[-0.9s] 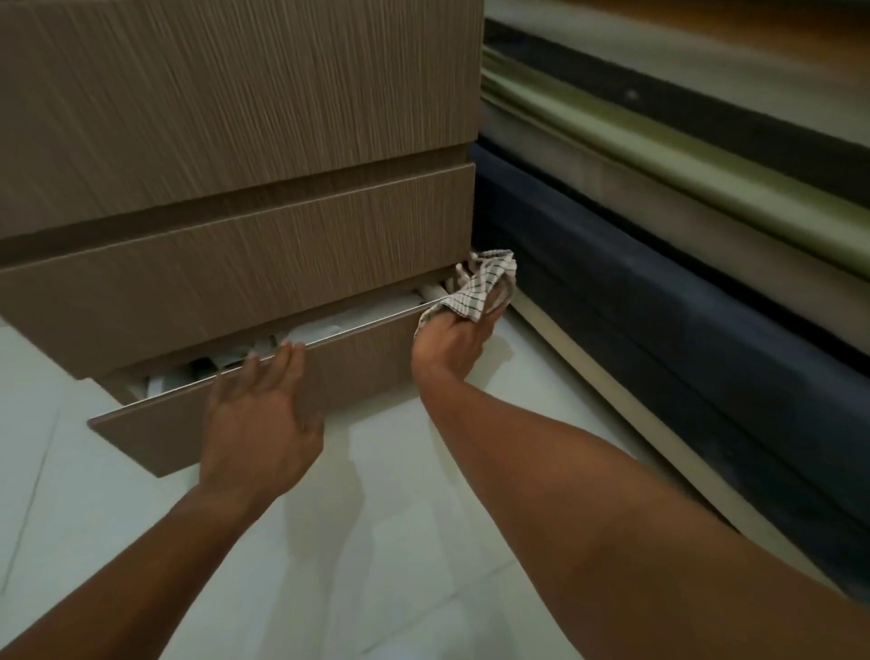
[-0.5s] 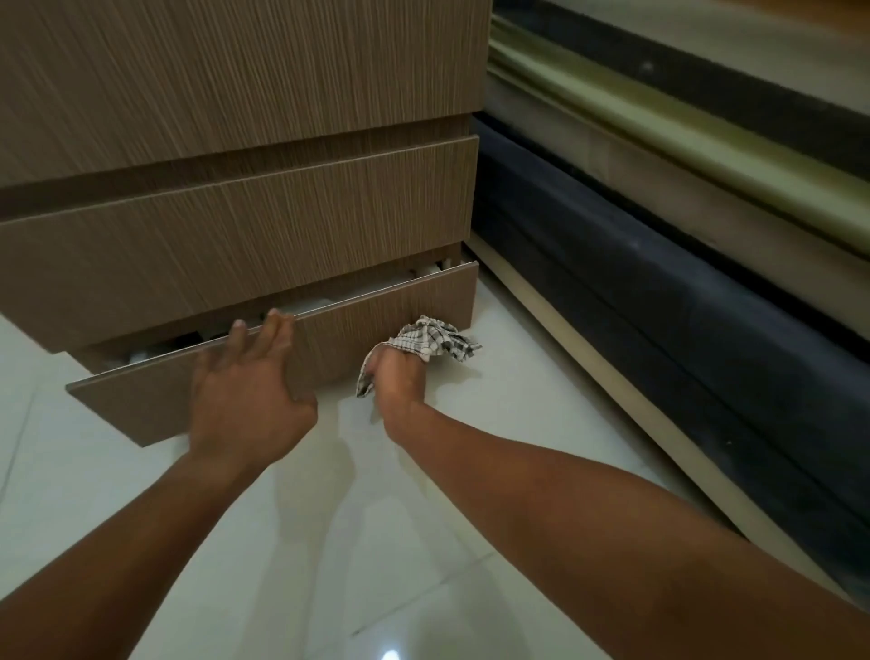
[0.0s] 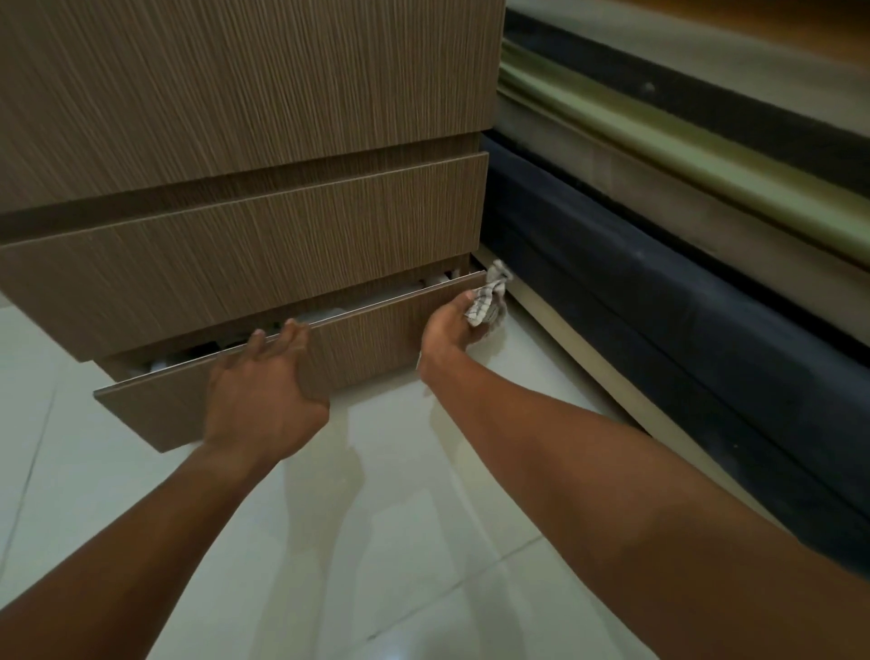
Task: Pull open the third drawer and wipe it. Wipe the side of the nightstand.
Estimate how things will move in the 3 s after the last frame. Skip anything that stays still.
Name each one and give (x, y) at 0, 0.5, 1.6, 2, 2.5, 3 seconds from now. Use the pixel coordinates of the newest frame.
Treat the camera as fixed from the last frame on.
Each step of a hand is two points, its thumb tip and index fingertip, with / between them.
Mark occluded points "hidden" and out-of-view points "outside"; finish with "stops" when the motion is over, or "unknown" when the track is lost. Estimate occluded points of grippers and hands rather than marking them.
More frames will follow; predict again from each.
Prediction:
checkered cloth: (488, 295) (466, 336) (419, 207) (501, 183) (523, 39) outside
left hand: (318, 406)/(301, 329) (323, 407)/(302, 333) (275, 344)/(261, 266) (264, 308)/(225, 203) (317, 75)/outside outside
right hand: (467, 293)/(479, 318) (444, 321)/(426, 341) (357, 212)/(429, 192) (488, 183)/(482, 199) (546, 15)/(518, 27) outside

